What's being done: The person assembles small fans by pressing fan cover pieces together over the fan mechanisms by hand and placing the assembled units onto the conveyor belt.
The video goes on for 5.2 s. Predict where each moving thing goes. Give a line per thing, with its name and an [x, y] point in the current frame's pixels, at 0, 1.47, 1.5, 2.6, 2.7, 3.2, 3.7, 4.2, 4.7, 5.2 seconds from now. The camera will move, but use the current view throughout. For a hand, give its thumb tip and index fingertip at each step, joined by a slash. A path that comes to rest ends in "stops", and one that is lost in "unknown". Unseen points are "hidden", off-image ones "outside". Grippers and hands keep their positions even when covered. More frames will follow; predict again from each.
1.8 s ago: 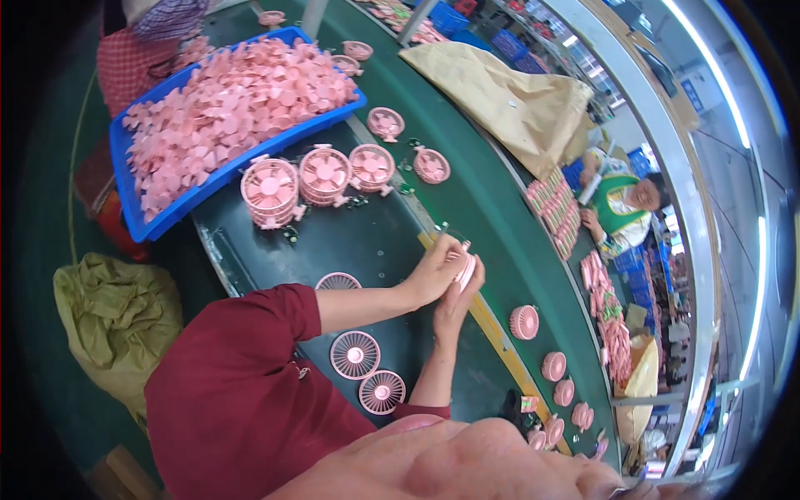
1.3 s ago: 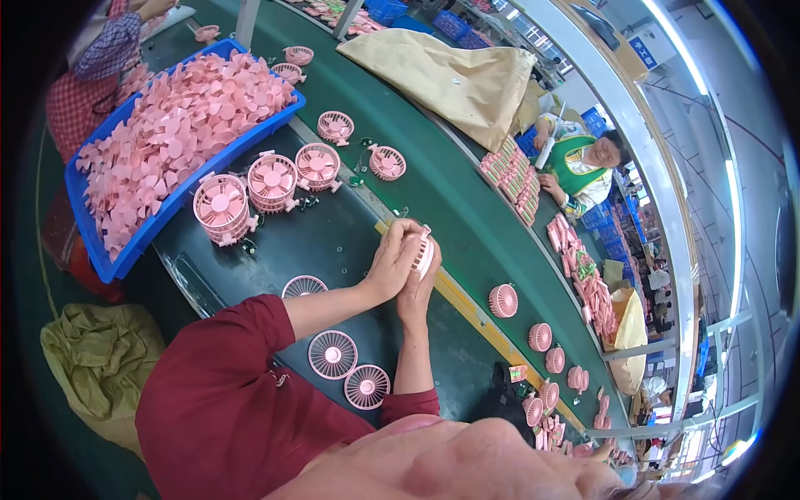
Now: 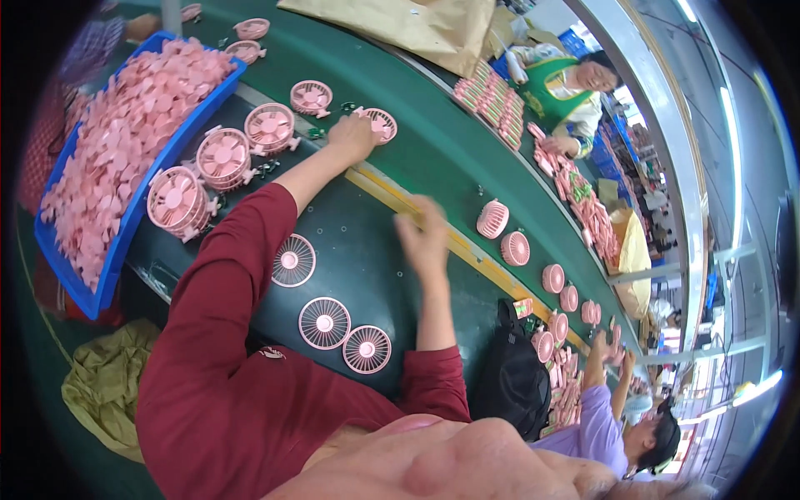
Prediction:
pink fan housing: [378, 125] [389, 201] [389, 200] [513, 227] stops
pink fan housing: [310, 96] [310, 96] [310, 96] [348, 125] [370, 138] [378, 132] [386, 177] [417, 217] [430, 207] [428, 208]
round pink grille cover: [290, 260] [418, 218] [420, 216] hidden hidden hidden hidden hidden hidden hidden
round pink grille cover: [366, 349] [366, 349] [366, 349] [366, 349] [366, 349] [361, 352] [382, 310] [416, 224] hidden hidden
left hand: [381, 132]/[366, 125] [397, 177]/[417, 190] [399, 179]/[418, 190] [387, 137]/[402, 122] [383, 135]/[402, 120] [377, 117]/[372, 108] [386, 158]/[403, 160] [408, 187]/[425, 200] [421, 196]/[426, 187] [419, 200]/[419, 192]
right hand: [398, 226]/[411, 203] [390, 220]/[429, 193] [391, 220]/[431, 194] [415, 248]/[427, 223] [375, 313]/[380, 269] [349, 334]/[356, 302] [393, 304]/[400, 296] [391, 233]/[410, 220] [422, 216]/[439, 195] [427, 218]/[422, 191]

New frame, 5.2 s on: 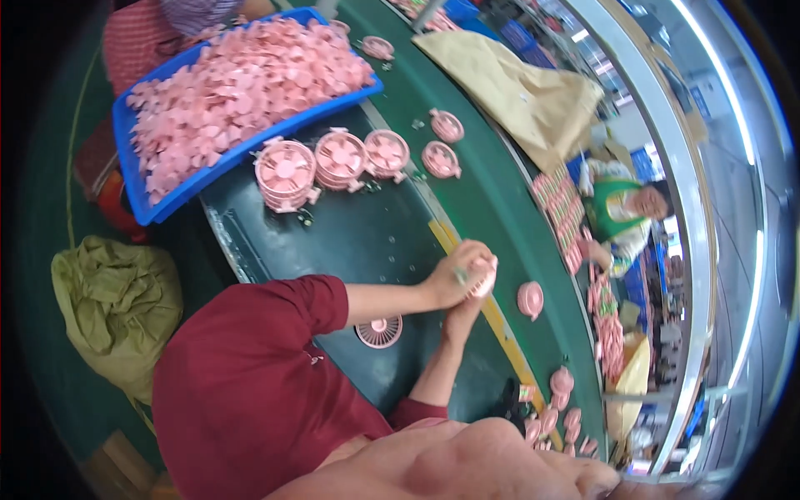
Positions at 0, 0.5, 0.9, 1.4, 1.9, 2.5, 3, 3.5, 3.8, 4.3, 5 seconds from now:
pink fan housing: [481, 276] [467, 271] [527, 304] stops
pink fan housing: [440, 159] [440, 159] [458, 180] [474, 204] [481, 282] [504, 277] [521, 290] [544, 343] stops
round pink grille cover: [378, 326] [378, 326] [378, 326] [467, 287] [473, 268] [476, 257] hidden hidden hidden hidden hidden
left hand: [482, 267]/[483, 260] [475, 263]/[475, 252] [456, 168]/[463, 152] [458, 177]/[454, 171] [460, 226]/[470, 248] [466, 232]/[471, 235] [478, 264]/[481, 266] [510, 341]/[500, 329] [458, 336]/[443, 312] [449, 301]/[441, 272] [438, 313]/[422, 289]
right hand: [481, 284]/[482, 261] [487, 268]/[480, 251] [386, 329]/[407, 292] [455, 284]/[460, 269] [462, 266]/[490, 257] [464, 257]/[483, 244] [489, 272]/[516, 276] [483, 267]/[484, 265] stops

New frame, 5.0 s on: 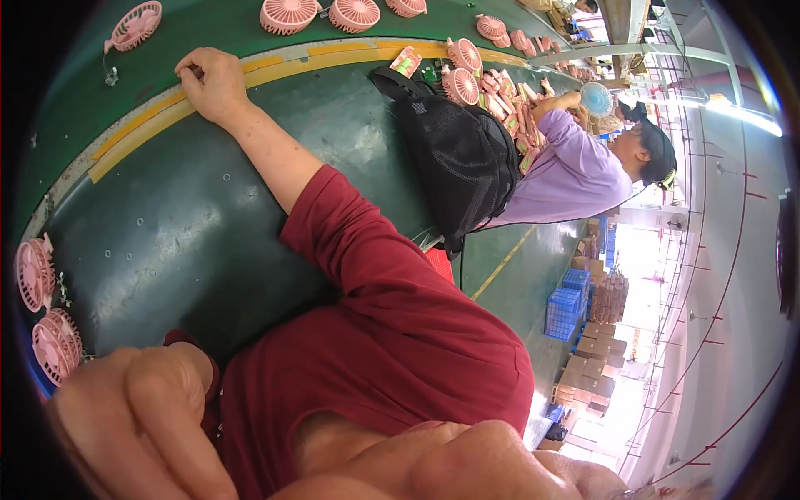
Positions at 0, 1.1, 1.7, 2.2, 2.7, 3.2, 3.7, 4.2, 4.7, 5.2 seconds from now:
pink fan housing: [135, 25] [135, 25] [135, 25] outside hidden hidden hidden hidden hidden hidden
right hand: [187, 72]/[185, 71] [189, 70]/[187, 70] [208, 57]/[206, 51] [210, 13]/outside unknown

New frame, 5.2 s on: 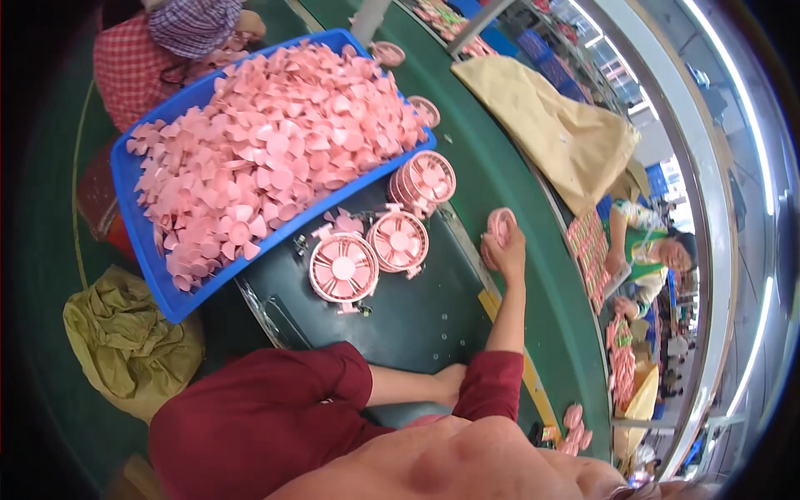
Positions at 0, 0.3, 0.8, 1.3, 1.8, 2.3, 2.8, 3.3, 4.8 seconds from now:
pink fan housing: [490, 252] [490, 252] [502, 266] [500, 270] [395, 234] stops
pink fan housing: [501, 227] [525, 240] [517, 254] [507, 262] [404, 227] stops
pink fan housing: [422, 112] [422, 112] [422, 112] [422, 112] [422, 112] [422, 112] [481, 170] [438, 173] [438, 173]
left hand: [473, 397]/[476, 393] [474, 397]/[480, 390] [476, 400]/[486, 393] [472, 402]/[480, 395] [466, 408]/[485, 395] [472, 399]/[481, 391] [471, 412]/[484, 389] [467, 405]/[473, 400] [460, 350]/[466, 323]
right hand: [482, 237]/[503, 217] [504, 245]/[524, 231] [499, 260]/[520, 242] [489, 272]/[514, 252] [406, 261]/[420, 212] [464, 195]/[471, 175] [469, 185]/[482, 180] [495, 255]/[505, 237] [515, 405]/[521, 400]

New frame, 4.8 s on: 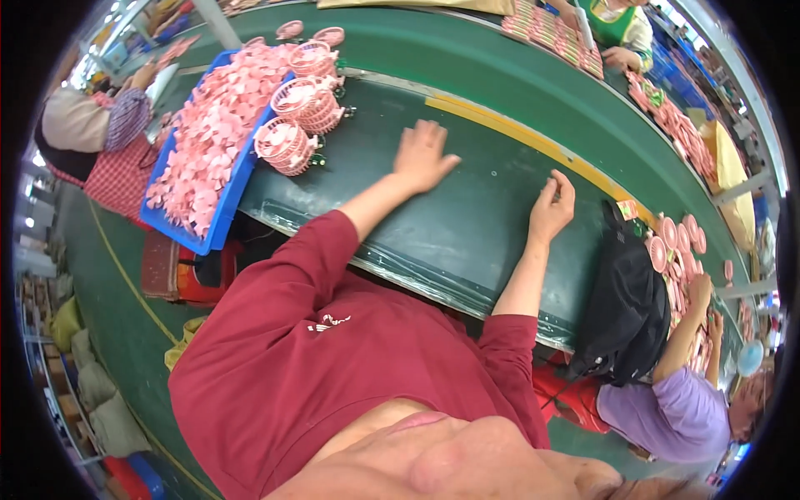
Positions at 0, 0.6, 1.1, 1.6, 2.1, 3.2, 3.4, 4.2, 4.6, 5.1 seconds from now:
left hand: [454, 160]/[441, 134] [478, 180]/[480, 155] [479, 193]/[483, 169] [482, 196]/[486, 172] [485, 189]/[486, 165] [440, 247]/[441, 209] [439, 252]/[438, 216] [402, 225]/[416, 206] [371, 217]/[380, 203] [434, 224]/[446, 214]
right hand: [552, 182]/[552, 173] [544, 181]/[545, 172] [534, 187]/[533, 180] [537, 193]/[534, 187] [534, 183]/[531, 178] [538, 244]/[539, 238] [536, 245]/[536, 241] [460, 206]/[461, 194] [476, 158]/[482, 145] [440, 150]/[440, 138]

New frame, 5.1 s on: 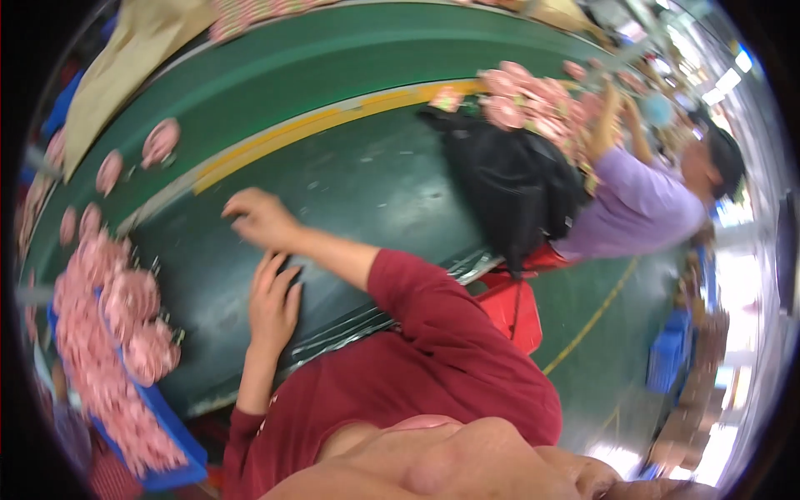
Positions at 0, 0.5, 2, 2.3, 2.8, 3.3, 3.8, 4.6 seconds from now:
pink fan housing: [160, 141] [160, 141] [131, 145] [133, 140] [115, 181] [99, 202] [122, 178] [141, 218]
pink fan housing: [109, 171] [109, 171] [109, 171] [109, 171] [113, 195] [97, 205] [124, 178] [147, 220]
left hand: [293, 287]/[293, 270] [296, 292]/[295, 275] [148, 150]/[122, 139] [148, 146]/[123, 135] [128, 185]/[106, 186] [132, 192]/[133, 176] [125, 183]/[106, 163] [140, 233]/[119, 194]
right hand: [237, 221]/[227, 213] [252, 183]/[246, 177] [284, 162]/[279, 160] stops

